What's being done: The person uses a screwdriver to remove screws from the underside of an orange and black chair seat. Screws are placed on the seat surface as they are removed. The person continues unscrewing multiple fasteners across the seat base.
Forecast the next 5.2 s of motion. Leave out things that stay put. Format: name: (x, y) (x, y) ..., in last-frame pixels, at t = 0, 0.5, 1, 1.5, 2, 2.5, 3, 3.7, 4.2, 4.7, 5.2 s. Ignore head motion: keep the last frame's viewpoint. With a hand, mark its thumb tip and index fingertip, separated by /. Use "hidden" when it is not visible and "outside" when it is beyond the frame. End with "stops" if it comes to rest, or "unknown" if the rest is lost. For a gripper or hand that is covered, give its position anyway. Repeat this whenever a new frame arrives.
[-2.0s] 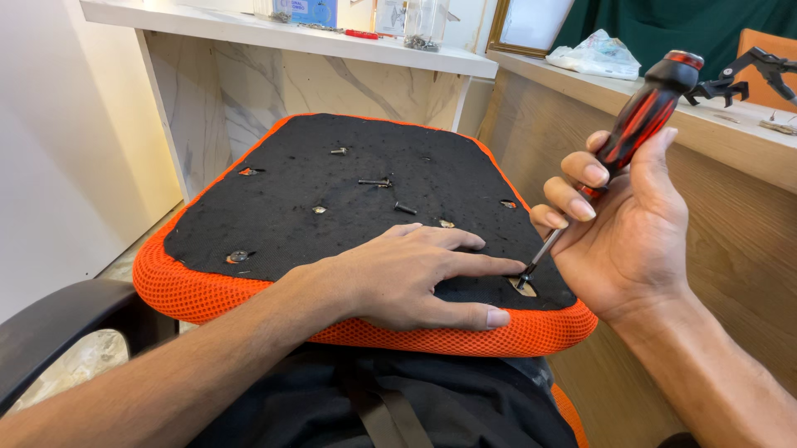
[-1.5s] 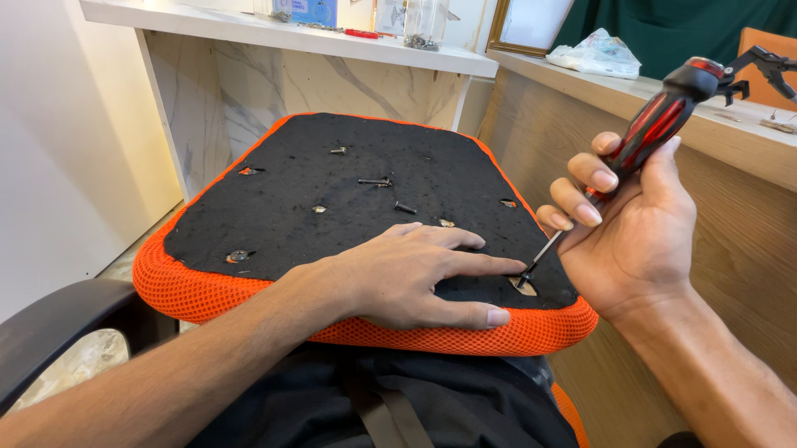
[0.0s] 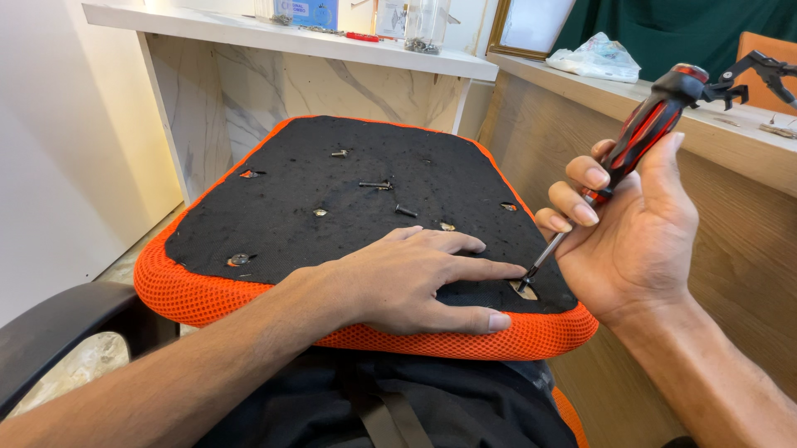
right hand: (685, 138)/(613, 163) (694, 125)/(612, 159) (698, 137)/(608, 156) (688, 134)/(617, 165) (674, 125)/(604, 156) (689, 135)/(607, 157) (674, 133)/(603, 153) (678, 137)/(610, 159) (678, 130)/(613, 155) (690, 135)/(609, 156) (684, 130)/(617, 159)

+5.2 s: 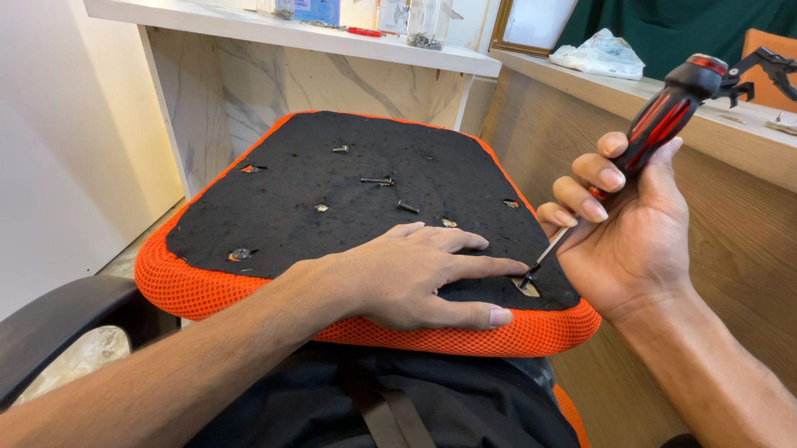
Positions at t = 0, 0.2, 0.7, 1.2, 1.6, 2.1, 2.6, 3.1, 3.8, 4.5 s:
red and black screwdriver: (629, 158) (623, 158) (624, 158) (627, 156) (594, 177) (617, 186) (635, 205) (641, 211) (641, 214) (626, 218)
dark metal screw: (526, 281) (526, 281) (526, 280) (526, 281) (526, 288) (527, 289) (401, 199) stops
left hand: (496, 320)/(521, 271) (499, 321)/(520, 271) (497, 323)/(521, 271) (497, 322)/(521, 273) (497, 324)/(508, 282) (499, 324)/(514, 284) (500, 325)/(519, 285) (507, 327)/(552, 287) (517, 312)/(536, 297) (483, 272)/(492, 262)
right hand: (689, 126)/(621, 156) (701, 140)/(614, 159) (692, 132)/(616, 149) (682, 126)/(620, 150) (635, 138)/(586, 153) (673, 136)/(617, 154) (693, 154)/(644, 166) (695, 163)/(648, 174) (699, 170)/(650, 180) (679, 171)/(634, 182)

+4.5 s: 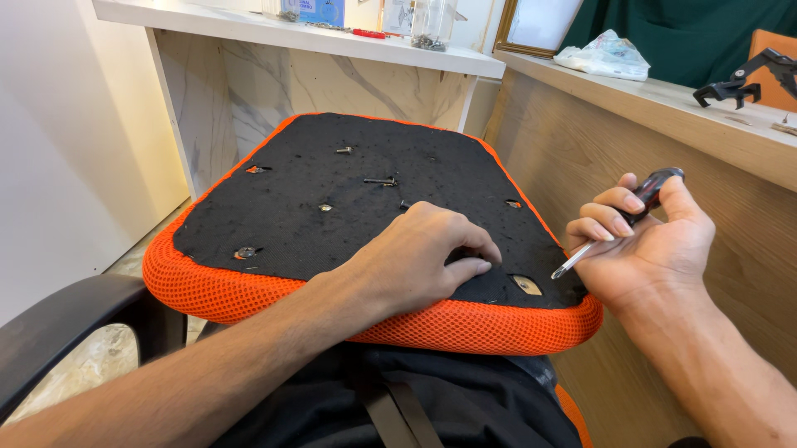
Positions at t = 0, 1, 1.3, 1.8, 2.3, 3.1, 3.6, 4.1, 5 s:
red and black screwdriver: (626, 217) (598, 227) (572, 234) (573, 243) (572, 230) (332, 123) (302, 125) (318, 138) (297, 126)
orange and black chair seat: (371, 218) (371, 218) (371, 218) (374, 224) (385, 228) (381, 229) (380, 226) stops
left hand: (484, 268)/(493, 259) (434, 215)/(417, 187) (368, 171)/(358, 141) (316, 194)/(272, 164) (305, 196)/(278, 174) (288, 224)/(284, 204) (275, 249)/(289, 234) (261, 258)/(293, 260) (272, 257)/(291, 250)
right hand: (679, 170)/(634, 181) (630, 183)/(597, 191) (589, 199)/(566, 210) (585, 208)/(570, 220) (603, 198)/(566, 207) (342, 94)/(322, 73) (315, 112)/(274, 125) (331, 120)/(294, 125) (276, 124)/(268, 116)

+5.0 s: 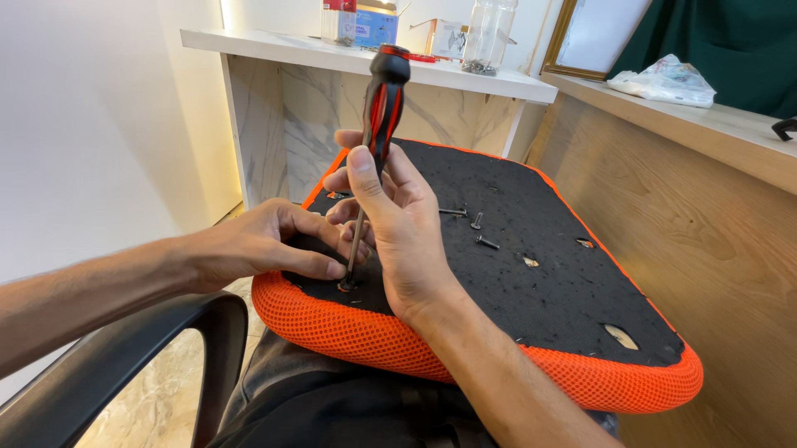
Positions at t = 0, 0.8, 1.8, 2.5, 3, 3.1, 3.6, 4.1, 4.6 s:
red and black screwdriver: (375, 152) (370, 149) (396, 161) (394, 161) (382, 162) (378, 158) (380, 162) (379, 163) (388, 166)
dark metal screw: (346, 285) (333, 285) (361, 293) (350, 283) (357, 289) stops
left hand: (339, 277)/(354, 269) (324, 204)/(335, 181) (363, 235)/(308, 216) (348, 226)/(340, 219) (344, 234)/(326, 197) (350, 241)/(349, 220) (351, 238)/(342, 216) (349, 238)/(348, 224) (349, 240)/(342, 217)
right hand: (360, 152)/(344, 141) (432, 15)/(366, 94) (441, 121)/(392, 160) (428, 130)/(386, 153) (420, 133)/(374, 153) (417, 133)/(363, 141) (413, 135)/(360, 143) (420, 131)/(354, 144) (429, 134)/(374, 153)

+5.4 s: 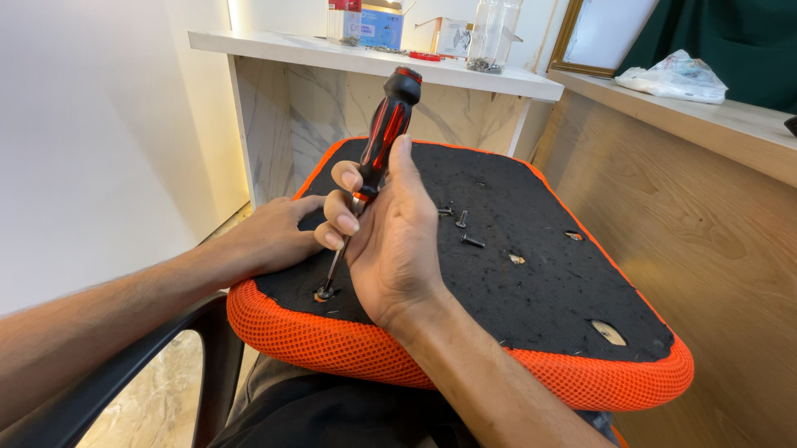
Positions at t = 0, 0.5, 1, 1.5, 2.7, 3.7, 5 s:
red and black screwdriver: (374, 171) (371, 170) (374, 170) (378, 172) (391, 179) stops
right hand: (412, 137)/(359, 143) (399, 141)/(364, 163) (403, 145)/(369, 164) (413, 146)/(372, 158) (444, 147)/(379, 164) (443, 145)/(387, 165) (451, 139)/(387, 157)

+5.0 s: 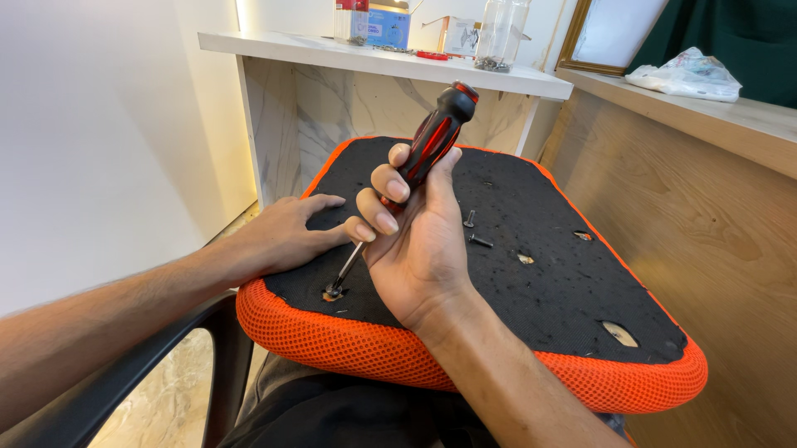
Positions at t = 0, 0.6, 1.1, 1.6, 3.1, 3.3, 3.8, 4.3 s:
red and black screwdriver: (406, 179) (407, 183) (407, 186) (410, 192) (462, 187) (470, 197) (462, 203) (370, 151)
left hand: (354, 235)/(337, 202) (354, 235)/(336, 203) (358, 235)/(335, 202) (356, 230)/(336, 201) (335, 302)/(322, 296) (334, 295)/(331, 286) (326, 294)/(336, 286) (322, 289)/(326, 287)
right hand: (463, 137)/(398, 155) (466, 151)/(411, 171) (467, 155)/(407, 169) (457, 140)/(407, 162) (501, 145)/(455, 161) (501, 148)/(462, 169) (507, 155)/(458, 164) (412, 99)/(357, 118)

